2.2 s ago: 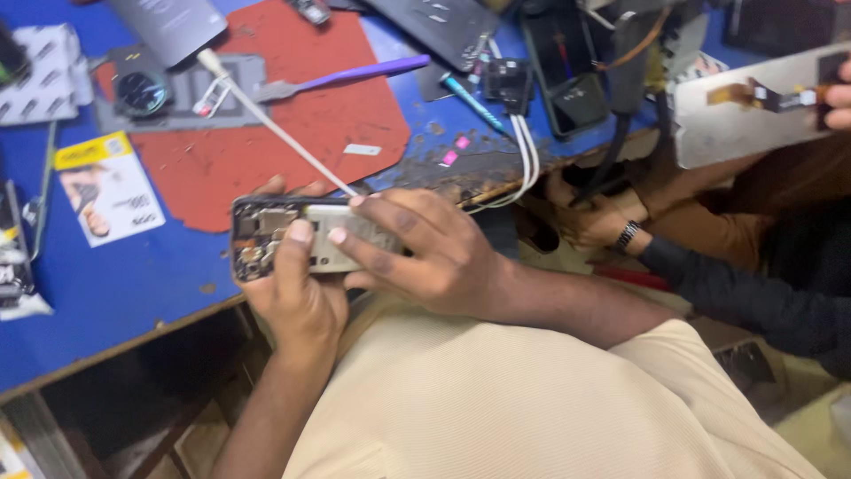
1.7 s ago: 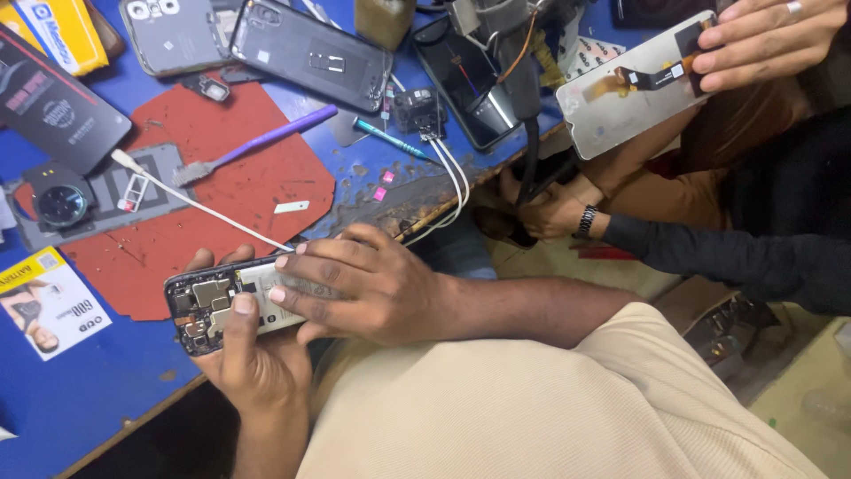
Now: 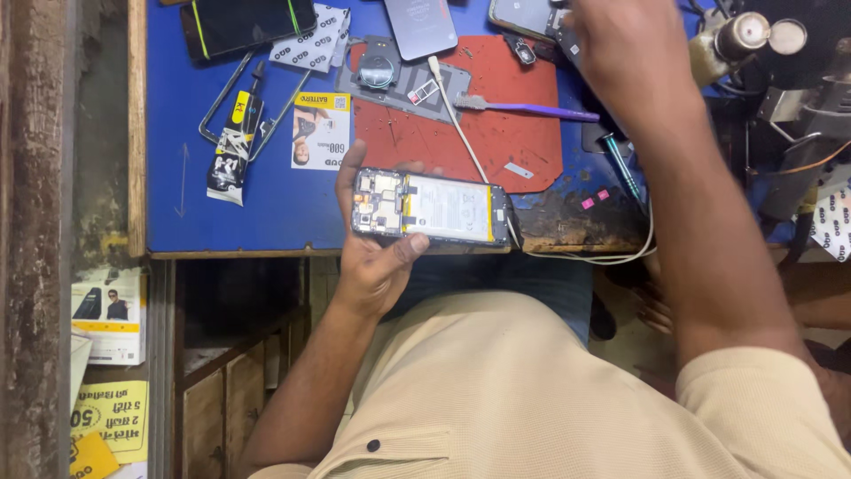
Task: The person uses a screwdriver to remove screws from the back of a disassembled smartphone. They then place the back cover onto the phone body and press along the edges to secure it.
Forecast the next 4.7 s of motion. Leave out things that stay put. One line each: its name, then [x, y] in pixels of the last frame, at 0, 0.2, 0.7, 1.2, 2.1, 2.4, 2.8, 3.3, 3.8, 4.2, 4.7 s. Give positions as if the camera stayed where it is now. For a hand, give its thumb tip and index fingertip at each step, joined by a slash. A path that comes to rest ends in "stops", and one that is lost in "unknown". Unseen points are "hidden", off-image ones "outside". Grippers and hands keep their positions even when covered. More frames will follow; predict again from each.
opened smartphone body with exposed battery: [429, 208] [472, 172] [544, 128] [494, 179] [370, 234] [391, 234] [429, 225] [481, 200] [486, 200] [481, 202] [504, 222]
small black motherboard cover: [684, 154] [684, 154] [684, 154] [684, 154] [684, 154] [684, 154] [684, 154] [684, 154] [676, 158] [690, 144] [605, 160]
left hand: [428, 240]/[358, 143] [475, 205]/[418, 113] [516, 123]/[507, 84] [504, 200]/[479, 121] [361, 257]/[348, 184] [383, 253]/[370, 177] [420, 246]/[412, 169] [475, 220]/[476, 145] [472, 214]/[483, 170] [471, 211]/[474, 151] [500, 233]/[514, 191]
right hand: [591, 31]/[579, 13] [544, 227]/[528, 188] [572, 173]/[550, 150] [535, 219]/[530, 191] [480, 200]/[478, 176] [475, 220]/[474, 196] [651, 166]/[658, 158] [710, 158]/[716, 142] [654, 188]/[690, 158] [706, 166]/[709, 147] [615, 203]/[616, 186]

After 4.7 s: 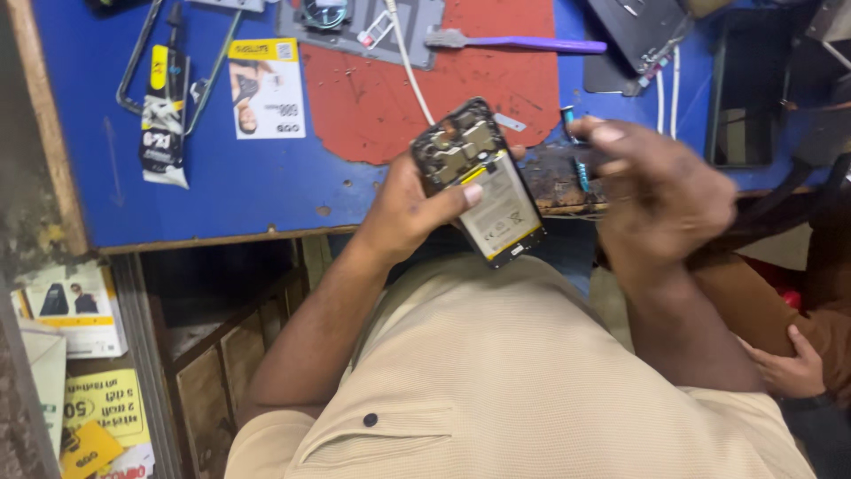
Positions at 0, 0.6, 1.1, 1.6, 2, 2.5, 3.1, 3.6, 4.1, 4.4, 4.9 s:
opened smartphone body with exposed battery: [479, 184] [475, 195] [483, 208] [482, 209] [479, 215] [476, 215] [469, 224] [485, 225] [485, 232] [485, 244] [460, 249]
small black motherboard cover: [595, 107] [454, 141] [457, 161] [458, 161] [463, 162] [472, 169] [467, 181] [478, 171] [480, 179] [477, 194] [452, 204]
left hand: [474, 196]/[490, 145] [475, 205]/[480, 120] [478, 213]/[490, 132] [476, 214]/[495, 143] [462, 207]/[491, 143] [454, 170]/[469, 174] [453, 179]/[461, 186] [462, 197]/[477, 189] [460, 209]/[472, 206] [446, 192]/[464, 217] [458, 202]/[487, 164]
right hand: [605, 160]/[607, 139] [473, 177]/[465, 162] [470, 188]/[456, 137] [473, 191]/[456, 162] [479, 182]/[450, 158] [522, 157]/[512, 142] [513, 177]/[506, 163] [510, 186]/[508, 173] [515, 193]/[511, 177] [515, 206]/[513, 191] [485, 220]/[478, 202]

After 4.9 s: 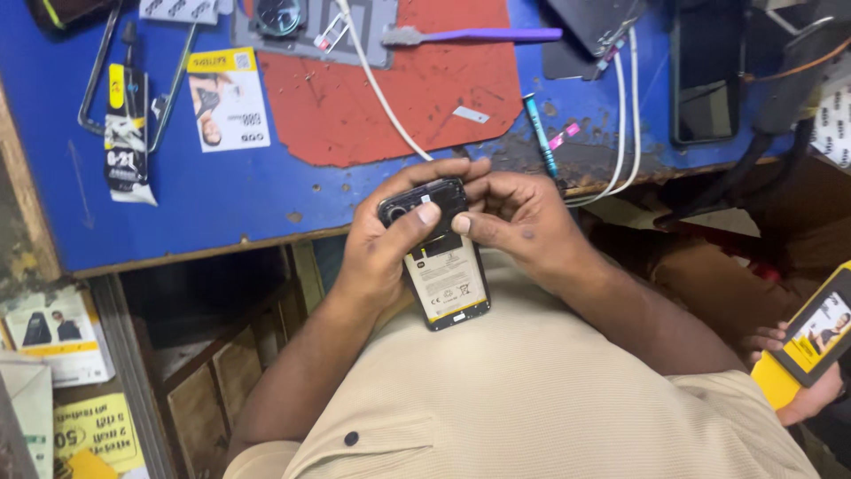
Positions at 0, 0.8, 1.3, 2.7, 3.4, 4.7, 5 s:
opened smartphone body with exposed battery: [437, 255] [443, 219] [437, 215] [436, 216] [439, 223] stops
small black motherboard cover: [424, 212] [431, 168] [421, 165] [422, 169] [429, 175] stops
teal precision screwdriver: [540, 134] [714, 52] [582, 59] [606, 110] [609, 121] hidden [522, 152]
dark gray phone back cover: [594, 19] [594, 19] outside [450, 75] stops
left hand: [429, 210]/[456, 169] [443, 152]/[468, 124] [428, 149]/[457, 118] [438, 159]/[454, 129] [446, 168]/[463, 137] [448, 166]/[462, 136] [454, 166]/[465, 136]
right hand: [461, 224]/[452, 206] [686, 44]/[713, 17] [576, 44]/[585, 40] [579, 117]/[643, 88] [582, 126]/[656, 92] [493, 172]/[509, 156] [477, 144]/[506, 133]

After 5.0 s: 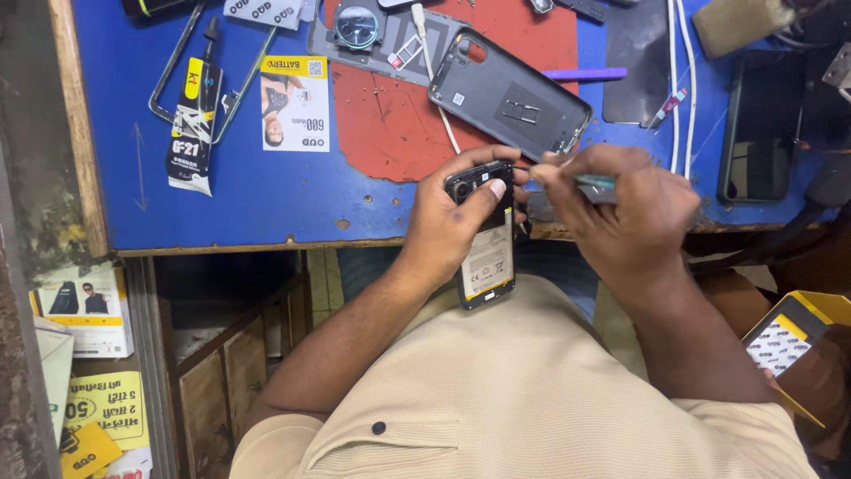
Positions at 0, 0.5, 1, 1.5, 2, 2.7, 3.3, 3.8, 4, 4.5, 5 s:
teal precision screwdriver: [585, 180] [571, 175] [562, 173] [552, 173] [555, 168] [664, 139] [668, 133] [580, 190] [542, 196] [535, 197] [511, 195]
left hand: [501, 183]/[514, 155] [496, 182]/[510, 153] [493, 179]/[506, 150] [491, 178]/[505, 149] [489, 176]/[503, 150] [472, 181]/[480, 146] [490, 187]/[502, 176] [496, 185]/[514, 167] stops
right hand: [534, 166]/[568, 159] [528, 170]/[566, 154] [530, 172]/[565, 155] [520, 175]/[558, 154] [515, 170]/[549, 152] [630, 141]/[704, 117] [634, 138]/[703, 118] [550, 189]/[616, 175] [513, 193]/[560, 183] [505, 195]/[552, 188] [488, 194]/[518, 175]

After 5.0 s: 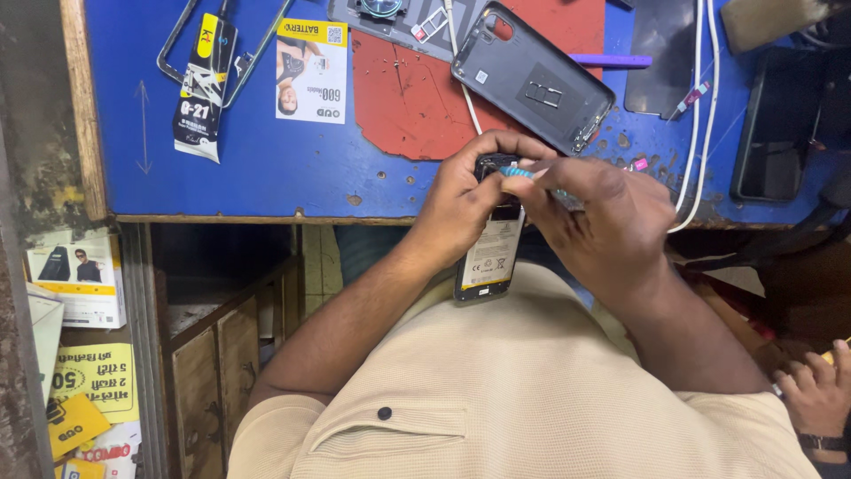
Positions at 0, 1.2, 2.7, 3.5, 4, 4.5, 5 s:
opened smartphone body with exposed battery: [491, 230] [493, 232] [498, 200] stops
small black motherboard cover: [496, 174] [486, 167] [504, 145] [500, 143] stops
teal precision screwdriver: [539, 181] hidden [679, 127] [622, 183] [587, 187] [581, 195] hidden
left hand: [513, 177]/[536, 154] [513, 164]/[528, 158] [512, 184]/[521, 137] [509, 183]/[517, 137] stops
right hand: [512, 179]/[550, 160] [500, 182]/[516, 165] [643, 125]/[715, 111] [596, 178]/[667, 167] [553, 186]/[607, 174] [544, 188]/[593, 179] [541, 182]/[576, 162]

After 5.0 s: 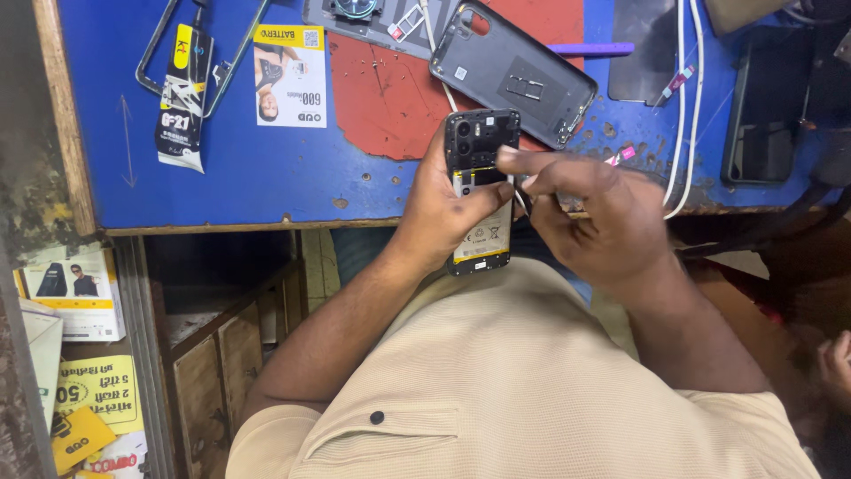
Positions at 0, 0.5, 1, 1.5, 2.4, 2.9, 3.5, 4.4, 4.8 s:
teal precision screwdriver: hidden hidden hidden [578, 169] [669, 119] [608, 143] [604, 138] [605, 139] [606, 152]
right hand: [526, 177]/[558, 156] [522, 175]/[569, 144] [514, 187]/[544, 165] [543, 178]/[582, 145] [636, 117]/[696, 99] [580, 154]/[642, 107] [577, 149]/[635, 111] [579, 149]/[637, 111] [575, 156]/[640, 132]

